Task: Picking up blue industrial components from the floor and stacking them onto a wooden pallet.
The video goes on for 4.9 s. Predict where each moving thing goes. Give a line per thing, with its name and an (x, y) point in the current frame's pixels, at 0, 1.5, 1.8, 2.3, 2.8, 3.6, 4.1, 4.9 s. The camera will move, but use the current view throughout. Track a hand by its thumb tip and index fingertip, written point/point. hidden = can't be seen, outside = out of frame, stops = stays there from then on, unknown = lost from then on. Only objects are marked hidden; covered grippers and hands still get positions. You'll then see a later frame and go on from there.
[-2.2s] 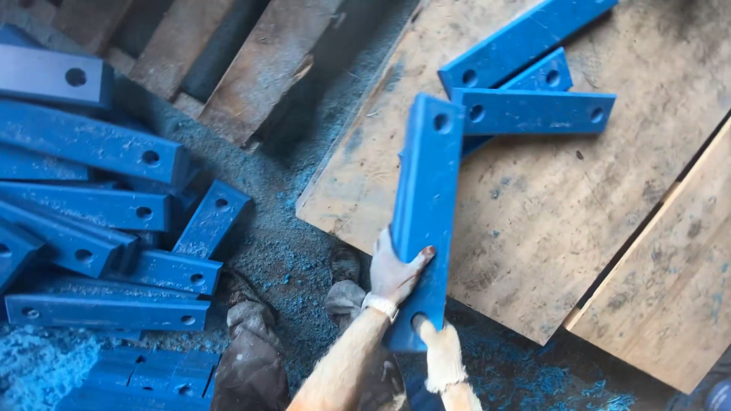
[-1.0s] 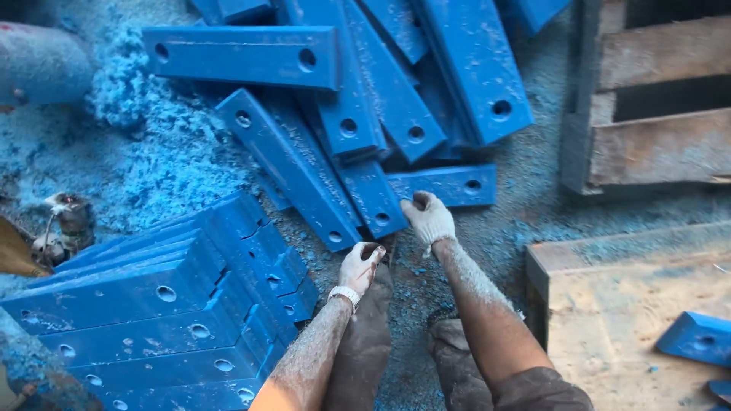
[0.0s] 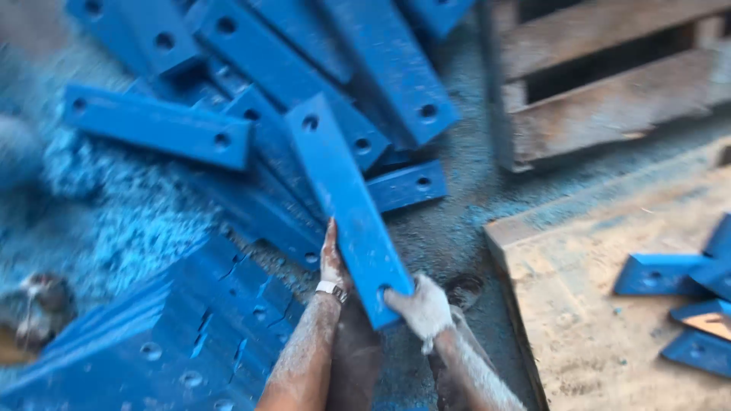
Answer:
bunch of blue plates: (348, 211) (712, 385) stops
bunch of blue plates: (257, 217) (257, 217) (257, 217) (255, 223) (248, 234) (461, 375) outside outside
blue plate with two holes: (274, 148) (274, 148) (274, 148) (301, 180) (291, 195) (527, 407) outside outside
left hand: (342, 230)/(347, 224) (437, 339)/(420, 331) (363, 289)/(356, 286) (304, 244)/(299, 255) (290, 266)/(289, 262) outside outside/(720, 402) (385, 343)/(376, 333)
right hand: (384, 300)/(403, 294) (527, 335)/(523, 328) (381, 298)/(386, 292) (355, 231)/(367, 237) (322, 262)/(345, 259) outside outside (477, 402)/(477, 397)

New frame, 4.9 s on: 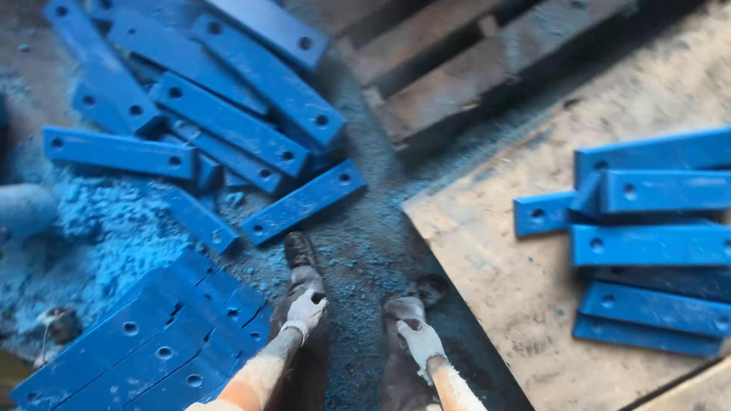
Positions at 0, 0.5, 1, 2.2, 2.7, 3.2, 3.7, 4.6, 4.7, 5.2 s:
blue plate with two holes: (228, 123) (228, 123) (233, 117) (211, 229) (374, 251) (585, 278) outside stops
bunch of blue plates: (268, 78) (268, 78) (283, 85) (200, 112) (405, 307) (574, 300) (705, 296) stops
blue plate with two holes: (200, 217) (200, 217) (200, 217) (200, 217) (200, 217) (200, 217) (200, 217) (200, 217) (200, 217) (179, 192)
blue plate with two holes: (226, 154) (226, 154) (226, 154) (226, 154) (226, 154) (226, 154) (226, 154) (226, 154) (226, 154) (220, 131)
left hand: (326, 295)/(322, 292) (281, 228)/(282, 229) (300, 149)/(304, 169) (209, 287)/(220, 288) unknown
right hand: (394, 319)/(403, 323) (318, 178)/(337, 181) (324, 99)/(346, 117) (229, 175)/(254, 183) (409, 361)/(418, 375) unknown

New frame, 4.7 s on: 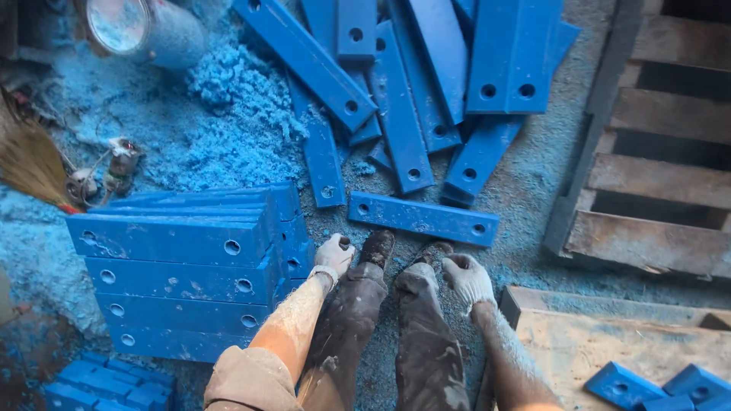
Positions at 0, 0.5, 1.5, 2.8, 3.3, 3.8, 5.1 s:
blue plate with two holes: (320, 151) (317, 135) hidden outside stops
blue plate with two holes: (399, 108) (402, 117) (505, 383) outside hidden hidden outside
blue plate with two holes: (423, 218) (423, 218) (423, 218) (423, 218) (423, 218) (434, 216) outside
bunch of blue plates: (491, 139) (491, 139) (491, 139) (491, 139) (491, 139) (486, 143) (514, 402)
left hand: (353, 247)/(347, 242) (346, 185)/(307, 168) unknown
right hand: (441, 263)/(449, 261) (394, 173)/(432, 157) outside outside (487, 293)/(510, 272) (475, 222)/(474, 203) outside

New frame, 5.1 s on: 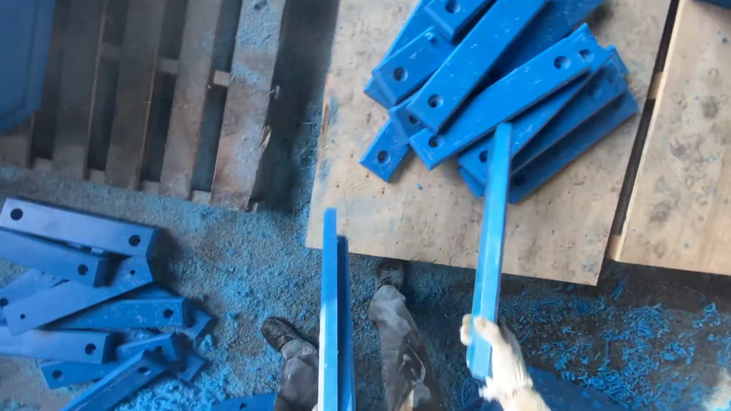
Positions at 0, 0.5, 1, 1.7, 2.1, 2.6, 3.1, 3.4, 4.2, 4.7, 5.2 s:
blue plate with two holes: (491, 251) (542, 111) (542, 111) (542, 111) (542, 111) (542, 111) (542, 111) (542, 111) hidden hidden hidden
bunch of blue plates: (335, 314) (475, 94) (453, 62) stops
blue plate with two holes: (51, 257) (51, 257) (51, 257) (51, 257) (51, 257) (70, 261) (11, 321) (105, 331) (363, 177) stops
blue plate with two holes: (78, 227) (78, 227) (78, 227) (78, 227) (78, 227) (85, 229) (67, 292) (192, 300) (510, 146) (507, 88) (507, 88)
left hand: (339, 409)/(318, 363) (490, 157)/(442, 127) (388, 267)/(379, 256) (184, 388)/(188, 382) (154, 339)/(156, 340) (102, 257)/(64, 281) outside/(22, 354) outside/(104, 371) (378, 264)/(350, 226) (346, 297)/(343, 292) (206, 354)/(210, 351)
right hand: (480, 319)/(467, 317) (483, 199)/(504, 186) (432, 332)/(438, 328) (235, 314)/(250, 300) (133, 296)/(148, 278) (117, 266)/(119, 233) (92, 330)/(113, 322) (203, 369)/(227, 351) (461, 203)/(471, 211) (376, 273)/(391, 273) (216, 332)/(231, 311)

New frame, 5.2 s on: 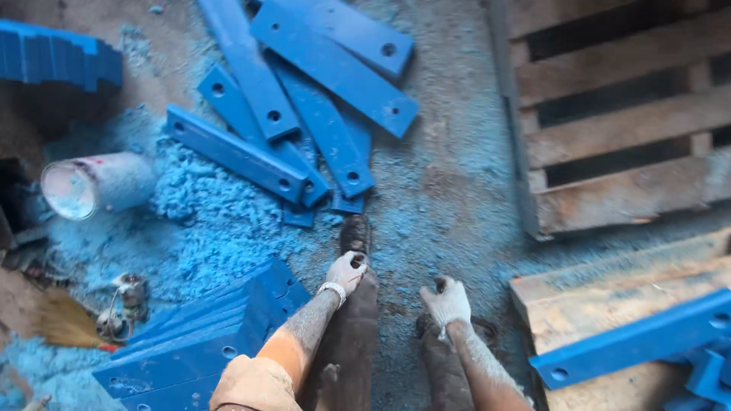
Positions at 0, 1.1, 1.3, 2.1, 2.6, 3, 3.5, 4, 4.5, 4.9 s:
blue plate with two holes: (236, 154) (243, 168) (273, 197) (623, 358) outside outside stops
blue plate with two holes: (327, 131) (305, 120) (321, 148) outside outside outside stops
blue plate with two holes: (260, 135) (260, 135) (260, 135) (260, 135) (260, 135) (260, 135) (260, 135) (268, 132) (267, 134) (277, 144)
blue plate with two holes: (335, 69) (335, 69) (335, 69) (335, 69) (335, 69) (335, 69) (335, 69) (335, 69) (328, 97) (364, 155)
left hand: (364, 264)/(360, 259) (283, 204)/(273, 217) (307, 246)/(296, 250) outside/(535, 370) outside (541, 400)/(527, 378) (354, 279)/(347, 272) (334, 185)/(294, 184) (300, 202)/(270, 188) (324, 182)/(294, 191)
right hand: (421, 290)/(436, 281) (312, 192)/(355, 166) (323, 215)/(367, 200) outside outside outside (453, 345)/(456, 339) (395, 147)/(416, 116) (354, 181)/(378, 157) (371, 219)/(372, 223)

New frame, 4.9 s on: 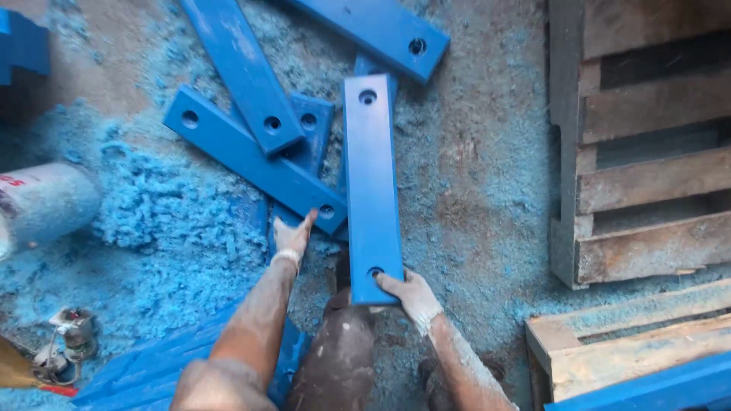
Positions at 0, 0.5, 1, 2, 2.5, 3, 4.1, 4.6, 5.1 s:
blue plate with two holes: (256, 161) (263, 191) (428, 309) outside hidden hidden hidden hidden hidden
blue plate with two holes: (372, 188) (429, 247) outside outside outside outside outside outside hidden
blue plate with two holes: (306, 143) (306, 143) (306, 143) (306, 143) (306, 143) (305, 175) (436, 392) outside outside
blue plate with two holes: (357, 179) (357, 179) (357, 179) (357, 179) (357, 179) (371, 137) (454, 352) outside outside
left hand: (316, 211)/(277, 217) (299, 238)/(269, 235) (386, 400)/(385, 345) outside (334, 324)/(323, 316) (311, 253)/(268, 237) outside/(378, 391) outside outside
right hand: (383, 276)/(381, 273) (430, 343)/(428, 327) outside outside (452, 391)/(451, 384) (313, 216)/(352, 210) outside unknown

